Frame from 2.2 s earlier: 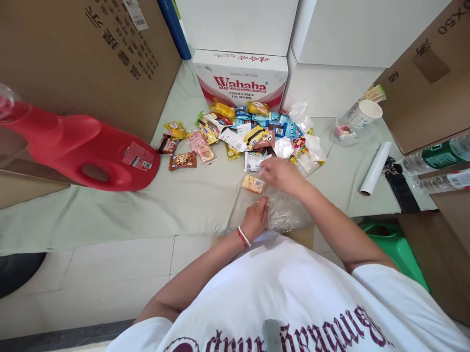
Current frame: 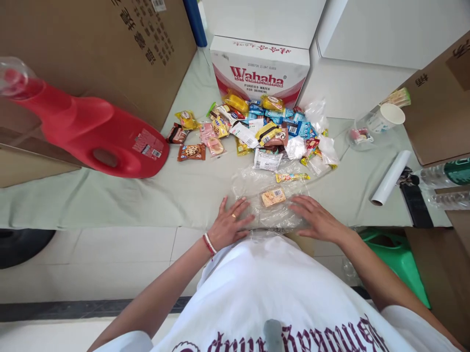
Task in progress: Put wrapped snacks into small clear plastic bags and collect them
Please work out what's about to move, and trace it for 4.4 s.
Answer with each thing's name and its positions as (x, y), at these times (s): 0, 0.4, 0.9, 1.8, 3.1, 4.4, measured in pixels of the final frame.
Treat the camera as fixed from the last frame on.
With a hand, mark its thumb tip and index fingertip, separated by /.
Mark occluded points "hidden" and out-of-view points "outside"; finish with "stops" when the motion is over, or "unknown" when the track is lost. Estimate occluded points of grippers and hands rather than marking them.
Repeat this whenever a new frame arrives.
orange wrapped cracker snack: (273, 198) (273, 198) (273, 198) (273, 197) (302, 179) (375, 140)
clear plastic wrap: (266, 199) (268, 192) (264, 188) (270, 197) (301, 180) (375, 140)
clear plastic wrap: (318, 164) (318, 164) (318, 164) (318, 164) (318, 164) (303, 190)
left hand: (248, 229)/(251, 221) (236, 195)/(234, 204) (264, 206)/(274, 198) (244, 198)/(239, 195) (291, 200)/(287, 185) (270, 190)/(268, 189)
right hand: (294, 228)/(287, 207) (300, 190)/(298, 192) (269, 169)/(267, 163) (278, 208)/(273, 208) (314, 180)/(313, 175) (319, 184)/(320, 184)

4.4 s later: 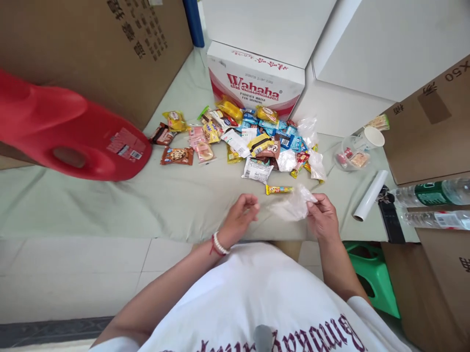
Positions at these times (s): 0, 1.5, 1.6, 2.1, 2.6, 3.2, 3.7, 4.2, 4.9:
clear plastic wrap: (292, 205) (255, 204) (253, 209) (249, 206) (261, 218) (257, 211) (246, 192) (238, 189) (231, 193)
left hand: (259, 205)/(257, 202) (227, 187)/(235, 190) (241, 200)/(248, 198) (235, 207)/(225, 210) (271, 198)/(267, 201) (252, 200)/(251, 199) (233, 195)/(232, 194) (211, 187)/(207, 189) (209, 186)/(208, 190)
right hand: (308, 201)/(309, 200) (262, 195)/(264, 197) (261, 194)/(263, 198) (270, 197)/(274, 202) (267, 204)/(267, 210) (261, 207)/(263, 208) (255, 204)/(256, 199) (266, 225)/(264, 227) (243, 207)/(244, 204)

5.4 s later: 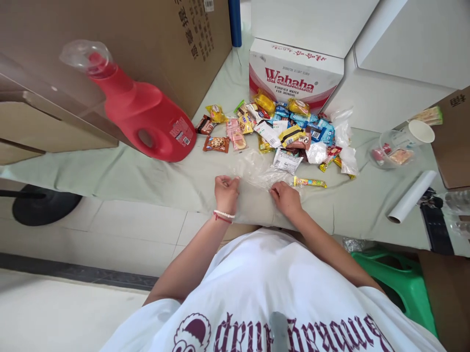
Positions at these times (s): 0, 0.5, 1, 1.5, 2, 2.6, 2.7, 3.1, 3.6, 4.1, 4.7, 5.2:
white and brown snack packet: (286, 161) (286, 161) (286, 161) (286, 161) (300, 163) (268, 209) (268, 209) (268, 209) (268, 209) (268, 209) (269, 207) (272, 198)
clear plastic wrap: (258, 171) (272, 195) (281, 199) (277, 195) (277, 195) (265, 215) (266, 214) (269, 212) (267, 213) (273, 208) (264, 201) (262, 198)
left hand: (242, 176)/(237, 179) (258, 196)/(254, 196) (246, 194)/(252, 190) (256, 211)/(254, 213) (249, 218)/(251, 202) (221, 232)/(232, 229) (224, 232)/(237, 222) (225, 228)/(242, 217) (231, 215)/(231, 218) (244, 203)/(254, 196) (251, 198)/(244, 181) (256, 190)/(259, 177)
right hand: (273, 191)/(272, 192) (286, 194)/(290, 197) (308, 204)/(312, 210) (319, 189)/(320, 189) (292, 178)/(301, 163) (275, 235)/(279, 208) (277, 238)/(277, 221) (292, 230)/(293, 230) (300, 220)/(299, 222) (280, 186)/(279, 182) (268, 193)/(271, 182) (279, 187)/(273, 188)

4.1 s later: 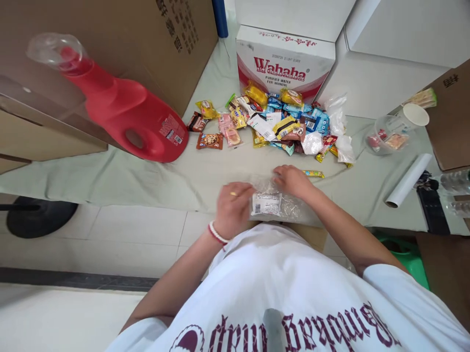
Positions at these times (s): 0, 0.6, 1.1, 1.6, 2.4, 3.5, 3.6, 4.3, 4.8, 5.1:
white and brown snack packet: (267, 203) (268, 201) (270, 192) (269, 190) (284, 189) (319, 173) (357, 159) (386, 132) (408, 134) (417, 123)
clear plastic wrap: (270, 200) (262, 195) (261, 193) (260, 189) (290, 185) (323, 171) (360, 157) (387, 131) (408, 133) (418, 123)
clear plastic bowl: (388, 137) (388, 137) (388, 137) (388, 137) (388, 137) (388, 137) (388, 137) (388, 137) (414, 136) (420, 125)
white paper cup: (411, 117) (411, 117) (411, 117) (411, 117) (411, 117) (411, 117) (411, 117) (411, 117) (411, 117) (430, 107)
left hand: (242, 198)/(252, 192) (249, 194)/(241, 177) (254, 186)/(255, 172) (240, 195)/(243, 201) (276, 189)/(285, 182) (262, 179)/(257, 173) (245, 182)/(237, 176) (235, 195)/(232, 192) stops
right hand: (277, 179)/(276, 175) (266, 187)/(268, 176) (276, 181)/(271, 182) (280, 203)/(269, 196) (287, 198)/(276, 189) (322, 176)/(319, 171) (364, 162)/(368, 159) (399, 124)/(397, 123) (406, 148)/(401, 142) (408, 135)/(405, 130)

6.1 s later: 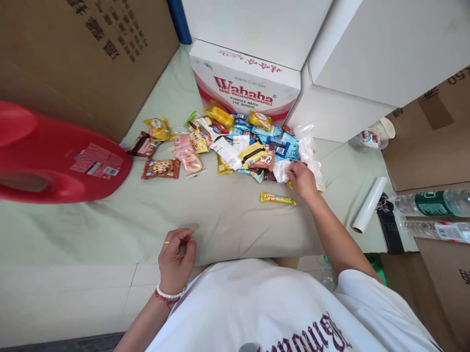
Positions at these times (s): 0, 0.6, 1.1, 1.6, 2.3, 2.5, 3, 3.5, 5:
clear plastic wrap: (282, 171) (291, 168) (266, 208) (261, 206) (242, 217) (248, 222) (254, 219) (246, 215) (243, 202)
left hand: (191, 239)/(193, 234) (206, 241)/(212, 240) (261, 211)/(262, 209) (259, 212)/(257, 212) (242, 210)/(238, 217) (239, 213)/(234, 222) (236, 213)/(231, 225) (260, 223)/(250, 228) (231, 218)/(225, 218)
right hand: (287, 172)/(287, 175) (292, 169)/(290, 168) (260, 216)/(265, 213) (262, 210)/(261, 213) (247, 227)/(249, 224) (262, 218)/(265, 221) (273, 214)/(276, 217) (260, 232)/(262, 229) (284, 223)/(285, 225)

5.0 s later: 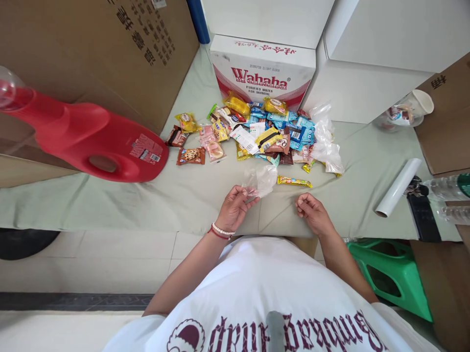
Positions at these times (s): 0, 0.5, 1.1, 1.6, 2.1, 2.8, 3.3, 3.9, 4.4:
clear plastic wrap: (261, 180) (262, 189) (259, 192) (269, 196) (274, 198) (274, 194) (269, 203) (269, 200) (269, 192)
left hand: (250, 192)/(245, 195) (257, 196)/(254, 191) (246, 187)/(242, 186) (258, 190)/(256, 190) (264, 187)/(261, 193) (240, 175)/(236, 185) (255, 207)/(250, 196) (246, 191)/(241, 192) (253, 192)/(242, 180)
right hand: (300, 200)/(301, 204) (264, 182)/(265, 184) (291, 192)/(291, 193) (283, 187)/(282, 187) (294, 189)/(291, 186) (308, 209)/(307, 209) (293, 187)/(294, 185) (302, 176)/(307, 177) (296, 182)/(302, 184)

